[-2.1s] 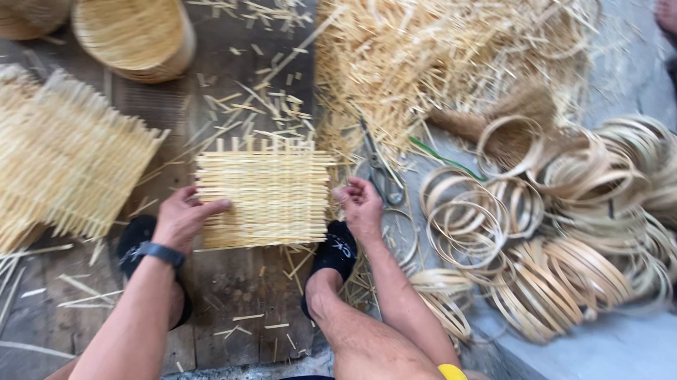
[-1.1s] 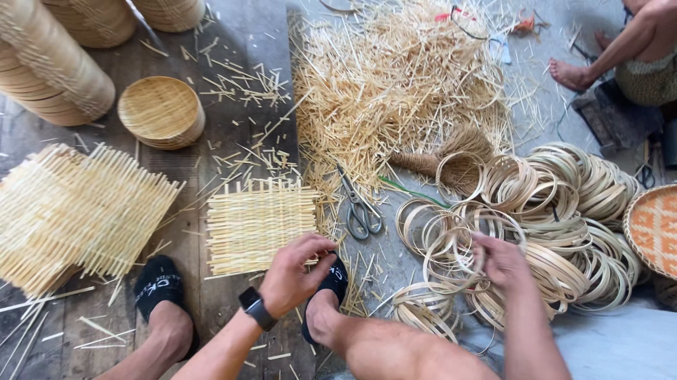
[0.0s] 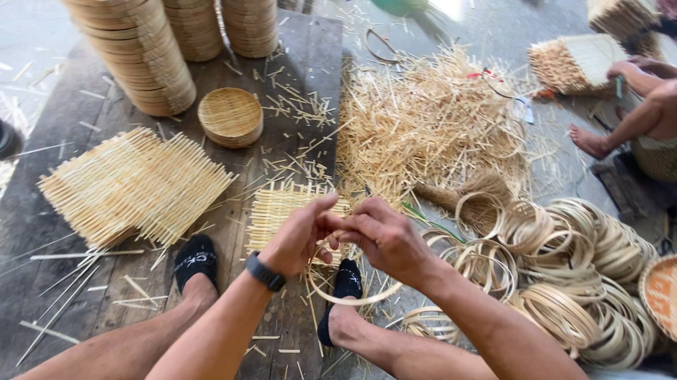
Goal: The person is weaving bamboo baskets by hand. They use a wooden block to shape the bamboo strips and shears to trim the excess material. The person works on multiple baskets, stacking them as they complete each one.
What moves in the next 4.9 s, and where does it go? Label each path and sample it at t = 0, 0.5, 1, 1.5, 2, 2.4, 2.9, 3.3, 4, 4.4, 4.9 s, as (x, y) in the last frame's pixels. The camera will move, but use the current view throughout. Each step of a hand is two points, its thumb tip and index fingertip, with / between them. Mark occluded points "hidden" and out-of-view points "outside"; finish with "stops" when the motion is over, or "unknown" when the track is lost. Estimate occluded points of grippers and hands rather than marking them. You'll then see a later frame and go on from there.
woven bamboo mat (basket base): (288, 220) (288, 220) (288, 220) (288, 220) (288, 220) (288, 220) (288, 220) (288, 220) (310, 205) (321, 209) (319, 212)
bamboo ring: (354, 264) (336, 260) (304, 228) (304, 230) (296, 225) (294, 229) (296, 227) (300, 223) (299, 213) (313, 221) (312, 222)
left hand: (331, 196)/(341, 227) (315, 191)/(324, 216) (280, 185)/(274, 200) (272, 192)/(271, 209) (263, 212)/(260, 211) (265, 225)/(260, 221) (268, 224)/(262, 219) (271, 222)/(263, 216) (280, 201)/(283, 193) (298, 201)/(300, 196) (301, 202)/(303, 195)
right hand: (340, 237)/(344, 226) (321, 215)/(328, 205) (348, 199)/(343, 217) (349, 198)/(351, 222) (327, 226)/(331, 222) (325, 229)/(328, 224) (328, 226)/(331, 222) (330, 223)/(333, 221) (294, 247)/(299, 202) (286, 259)/(292, 211) (287, 253)/(290, 223)

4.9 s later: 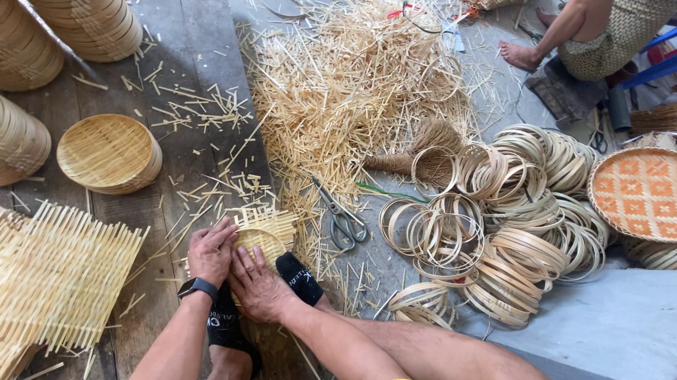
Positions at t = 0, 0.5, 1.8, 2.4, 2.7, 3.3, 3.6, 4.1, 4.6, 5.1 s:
woven bamboo mat (basket base): (257, 248) (256, 244) (244, 284) (242, 256) (242, 264) (255, 269) (246, 262) (251, 264) (249, 270) (252, 272)
round wooden shaping block: hidden hidden (238, 277) (243, 260) (240, 265) (258, 270) (250, 265) (256, 267) (254, 272) (258, 274)
metal shears: (340, 216) (340, 216) (340, 216) (331, 240) (317, 250) (299, 250) (308, 244) (298, 245) stops
left hand: (235, 235)/(235, 226) (235, 232)/(237, 226) (229, 323)/(237, 314) (265, 284)/(245, 245) (262, 291)/(238, 244) (265, 296)/(252, 242) (274, 282)/(236, 241) (265, 288)/(238, 243) (250, 298)/(250, 246) (276, 296)/(255, 247)
right hand: (237, 302)/(229, 267) (242, 286)/(236, 252) (348, 253)/(354, 251) (329, 266)/(334, 256) (319, 265)/(333, 251) (321, 254)/(328, 246) (321, 251)/(330, 243) (320, 253)/(328, 243) (322, 246)/(327, 241) (321, 253)/(326, 243)

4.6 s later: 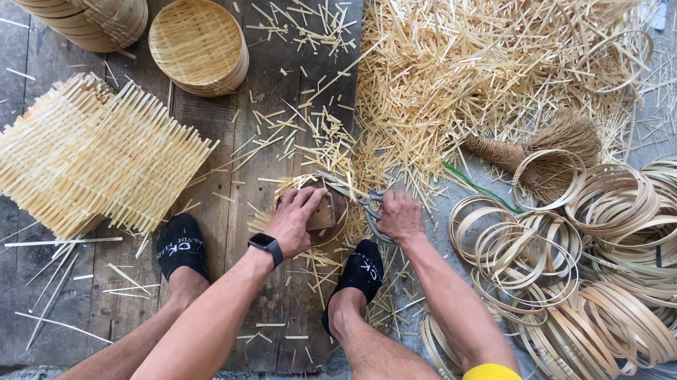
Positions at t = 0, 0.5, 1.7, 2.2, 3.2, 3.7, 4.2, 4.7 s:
woven bamboo mat (basket base): (312, 213) (314, 216) (314, 219) (313, 223) (312, 234) (313, 238) (309, 224) (309, 229)
round wooden shaping block: (315, 212) (317, 216) (316, 219) (315, 224) (313, 236) (315, 239) (310, 221) (311, 227)
metal shears: (362, 201) (363, 202) (359, 203) (360, 202) (415, 189) stops
left hand: (303, 235)/(320, 186) (327, 243)/(324, 188) (315, 247)/(323, 193) (304, 251)/(338, 212) (317, 199)/(311, 194) (287, 223)/(281, 217) (286, 228)/(292, 230) (291, 245)/(296, 242)
right hand: (387, 207)/(395, 205) (384, 215)/(393, 207) (380, 214)/(389, 207) (379, 215)/(388, 207) (341, 220)/(343, 221) (342, 235)/(341, 230) (344, 234)/(342, 234) (339, 235)/(340, 236)

